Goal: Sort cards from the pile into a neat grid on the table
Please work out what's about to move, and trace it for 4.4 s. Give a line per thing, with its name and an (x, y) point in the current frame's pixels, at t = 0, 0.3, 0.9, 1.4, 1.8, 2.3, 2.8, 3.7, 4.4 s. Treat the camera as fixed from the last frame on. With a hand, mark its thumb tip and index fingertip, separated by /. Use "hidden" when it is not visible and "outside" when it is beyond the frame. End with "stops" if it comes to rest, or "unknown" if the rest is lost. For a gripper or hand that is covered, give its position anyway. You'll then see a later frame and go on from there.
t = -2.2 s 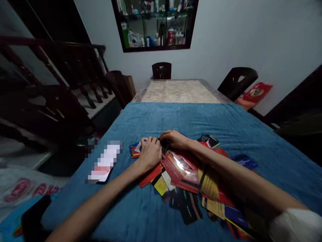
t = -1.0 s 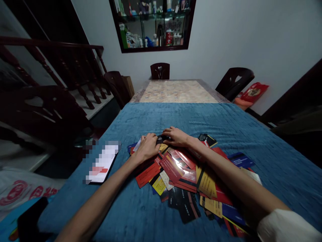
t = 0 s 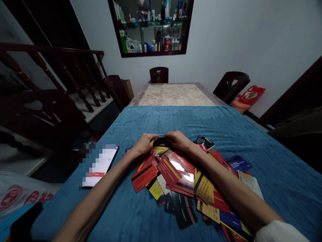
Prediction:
black card with white text: (161, 141) (160, 139) (161, 136) (160, 131) (159, 126) (158, 118) (158, 112) stops
left hand: (156, 139)/(161, 141) (154, 139)/(161, 139) (154, 137)/(162, 134) (153, 132)/(160, 129) (153, 126)/(159, 122) (153, 123)/(157, 114) (153, 117)/(156, 113) stops
right hand: (167, 139)/(163, 140) (168, 139)/(162, 137) (170, 138)/(162, 133) (168, 136)/(161, 128) (165, 131)/(161, 123) (162, 124)/(161, 116) (160, 117)/(161, 112) stops

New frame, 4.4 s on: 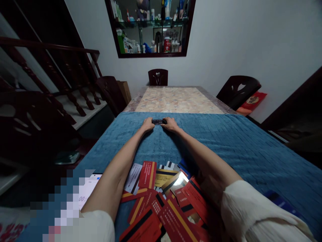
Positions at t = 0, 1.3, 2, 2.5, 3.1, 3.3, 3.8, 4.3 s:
red card with gold stripe: (147, 175) (147, 175) (147, 175) (151, 173) (156, 171) (158, 174) (156, 167) (155, 166)
left hand: (152, 126)/(154, 124) (147, 150)/(149, 147) (154, 177)/(151, 167) (157, 184)/(150, 175) (157, 181)/(161, 175) (158, 179)/(163, 178) (147, 169)/(155, 164) (145, 169)/(154, 162)
right hand: (161, 124)/(162, 122) (156, 153)/(151, 151) (157, 172)/(149, 168) (161, 172)/(155, 169) (162, 175)/(156, 172) (163, 175)/(155, 171) (164, 164)/(159, 162) (166, 167)/(156, 160)

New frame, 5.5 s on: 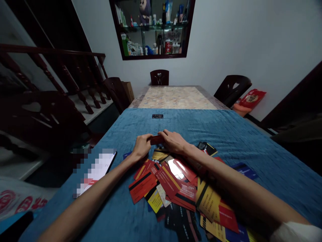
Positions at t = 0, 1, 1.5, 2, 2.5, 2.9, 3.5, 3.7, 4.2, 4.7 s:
red card with gold stripe: (156, 140) (160, 137) (163, 128) (170, 117) stops
left hand: (149, 140)/(156, 137) (154, 144)/(156, 139) (158, 134)/(160, 129) (165, 122)/(167, 116) (165, 120)/(166, 115) (165, 119)/(166, 114) unknown
right hand: (164, 144)/(158, 135) (165, 142)/(163, 140) (169, 135)/(166, 130) (175, 122)/(172, 116) (174, 119)/(172, 115) stops

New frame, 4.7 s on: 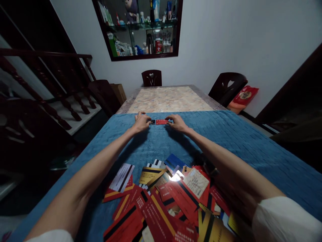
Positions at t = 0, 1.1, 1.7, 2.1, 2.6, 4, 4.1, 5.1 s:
pale lavender card: (122, 177) (122, 177) (123, 182) (125, 181) (125, 179) (126, 165) (127, 166) (129, 165)
left hand: (150, 122)/(152, 121) (128, 173)/(130, 170) (126, 187)/(124, 180) (126, 188)/(128, 179) (125, 184)/(129, 180) (120, 170)/(127, 160) (120, 170)/(127, 161) (123, 166)/(128, 159)
right hand: (167, 122)/(164, 120) (140, 162)/(135, 161) (137, 175)/(120, 171) (137, 174)/(126, 172) (137, 174)/(130, 172) (140, 163)/(132, 160) (141, 163)/(133, 159) (140, 160)/(136, 154)

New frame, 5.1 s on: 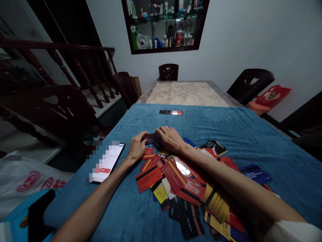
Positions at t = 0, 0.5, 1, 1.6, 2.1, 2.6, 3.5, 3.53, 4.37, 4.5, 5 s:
pale lavender card: (152, 138) (153, 136) (160, 129) (163, 120) (163, 116) stops
left hand: (146, 140)/(150, 135) (148, 138)/(152, 130) (154, 133)/(159, 125) (157, 125)/(161, 119) (158, 121)/(161, 116) (159, 120)/(160, 116) (159, 119)/(161, 116) (159, 119)/(161, 116) (159, 120)/(159, 115) (158, 122)/(159, 117) (154, 132)/(155, 128)
right hand: (159, 137)/(155, 132) (162, 136)/(159, 131) (165, 134)/(164, 126) (167, 127)/(167, 120) (166, 121)/(167, 117) (166, 120)/(167, 117) (167, 119)/(168, 117) (167, 119)/(168, 117) (168, 120)/(168, 115) (166, 121)/(165, 116) (156, 134)/(155, 131)

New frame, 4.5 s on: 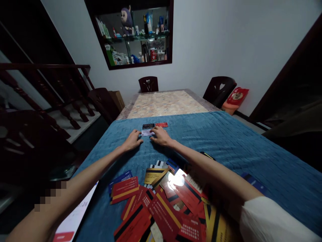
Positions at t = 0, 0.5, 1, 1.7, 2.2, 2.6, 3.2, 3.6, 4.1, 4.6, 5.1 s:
red card with gold stripe: (125, 190) (125, 190) (125, 190) (131, 190) (131, 193) (130, 187) (130, 177) (131, 172) (141, 160) (142, 156) (144, 149)
left hand: (143, 140)/(142, 135) (138, 156)/(139, 150) (130, 188)/(132, 179) (126, 196)/(131, 192) (129, 197)/(127, 204) (127, 185)/(124, 195) (121, 180)/(125, 185) (123, 175)/(129, 179) (135, 162)/(143, 161) (136, 156)/(144, 150) (140, 151)/(144, 142)
right hand: (151, 138)/(150, 132) (140, 159)/(139, 154) (133, 186)/(132, 176) (134, 199)/(136, 186) (137, 195)/(143, 191) (138, 181)/(141, 181) (140, 175)/(136, 173) (142, 172)/(135, 168) (152, 159)/(147, 155) (151, 158)/(147, 150) (152, 149)/(150, 145)

